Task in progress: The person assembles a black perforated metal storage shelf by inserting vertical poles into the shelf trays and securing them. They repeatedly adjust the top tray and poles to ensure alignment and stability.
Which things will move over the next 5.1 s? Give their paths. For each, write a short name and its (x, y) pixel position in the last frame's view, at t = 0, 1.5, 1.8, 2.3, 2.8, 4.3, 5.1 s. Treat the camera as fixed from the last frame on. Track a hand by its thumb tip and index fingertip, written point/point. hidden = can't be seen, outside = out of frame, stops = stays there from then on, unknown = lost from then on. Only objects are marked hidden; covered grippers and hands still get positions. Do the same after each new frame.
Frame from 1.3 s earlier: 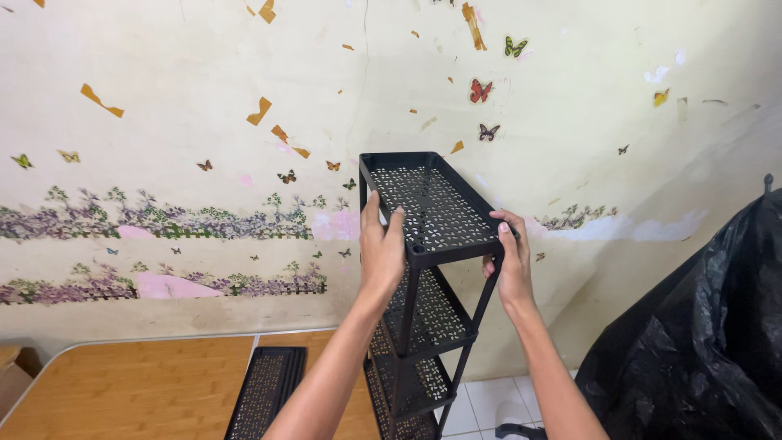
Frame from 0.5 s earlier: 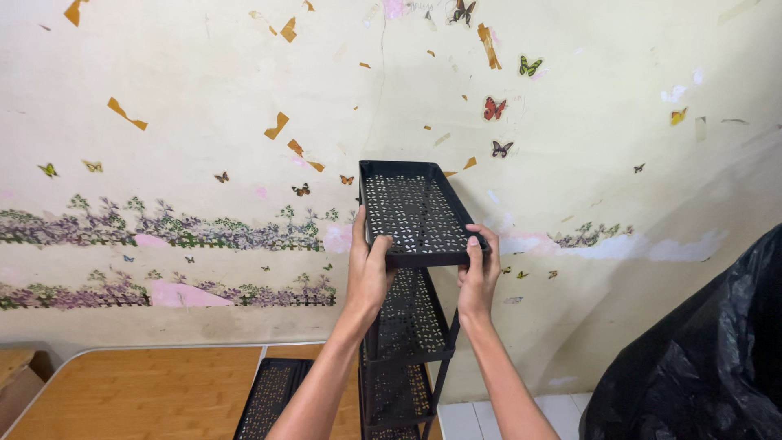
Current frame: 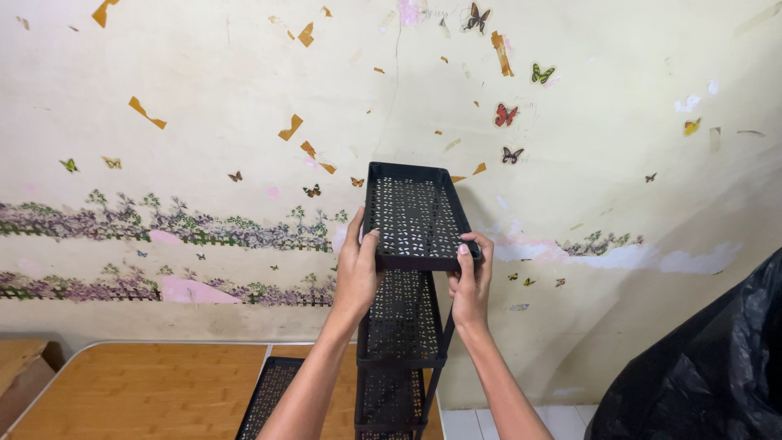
black tiered shelf rack: (403, 325) (389, 328) (388, 333) (392, 341) (411, 336) (411, 349) (412, 349)
black perforated shelf tray: (415, 216) (401, 214) (398, 214) (404, 219) (418, 214) (426, 221) (427, 221)
left hand: (372, 231)/(365, 208) (358, 268)/(361, 259) (358, 270)/(364, 263) (355, 268)/(376, 272) (367, 265)/(372, 261) (370, 268)/(383, 297) (368, 269)/(384, 290)
right hand: (463, 246)/(462, 239) (393, 271)/(407, 252) (388, 269)/(405, 251) (390, 278)/(416, 257) (395, 269)/(423, 251) (398, 271)/(426, 258) (395, 271)/(423, 258)

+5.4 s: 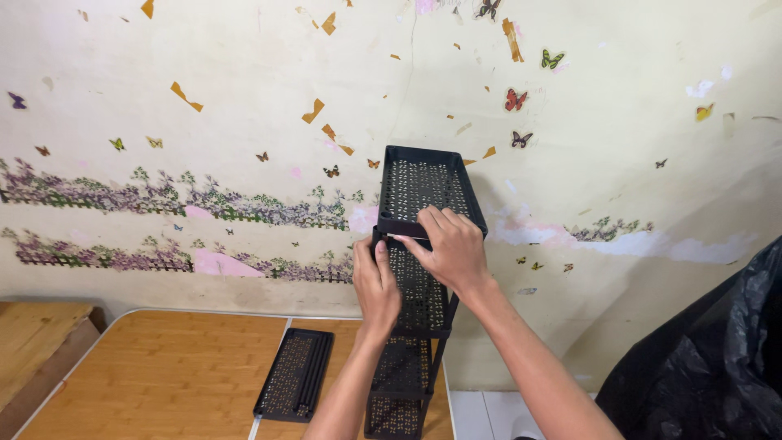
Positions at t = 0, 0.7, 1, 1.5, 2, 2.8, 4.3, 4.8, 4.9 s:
black tiered shelf rack: (417, 308) (410, 308) (410, 308) (411, 310) (415, 310) (400, 296) stops
black perforated shelf tray: (428, 192) (422, 192) (421, 192) (422, 196) (433, 201) (421, 190) (411, 192) stops
left hand: (378, 242)/(382, 240) (364, 239)/(379, 263) (367, 238)/(382, 263) (368, 242)/(382, 266) (368, 231)/(378, 254) (340, 215)/(330, 199) (333, 233)/(350, 242) (346, 232)/(355, 242) (345, 235)/(352, 242)
right hand: (398, 237)/(422, 225) (394, 237)/(420, 225) (416, 241)/(424, 224) (453, 248)/(452, 232) (445, 256)/(452, 241) (382, 235)/(374, 210) (431, 226)/(409, 212) (404, 232)/(406, 213) (399, 232)/(407, 213)

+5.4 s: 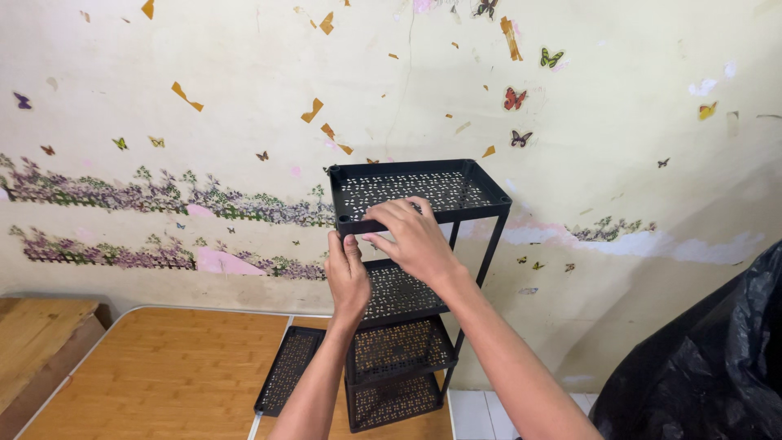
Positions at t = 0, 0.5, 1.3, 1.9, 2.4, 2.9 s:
left hand: (350, 233)/(352, 244) (344, 234)/(357, 240) (348, 240)/(353, 249) (347, 239)/(363, 254) (350, 240)/(367, 252) (352, 241)/(362, 248)
right hand: (364, 238)/(370, 217) (360, 239)/(368, 222) (379, 236)/(371, 225) stops

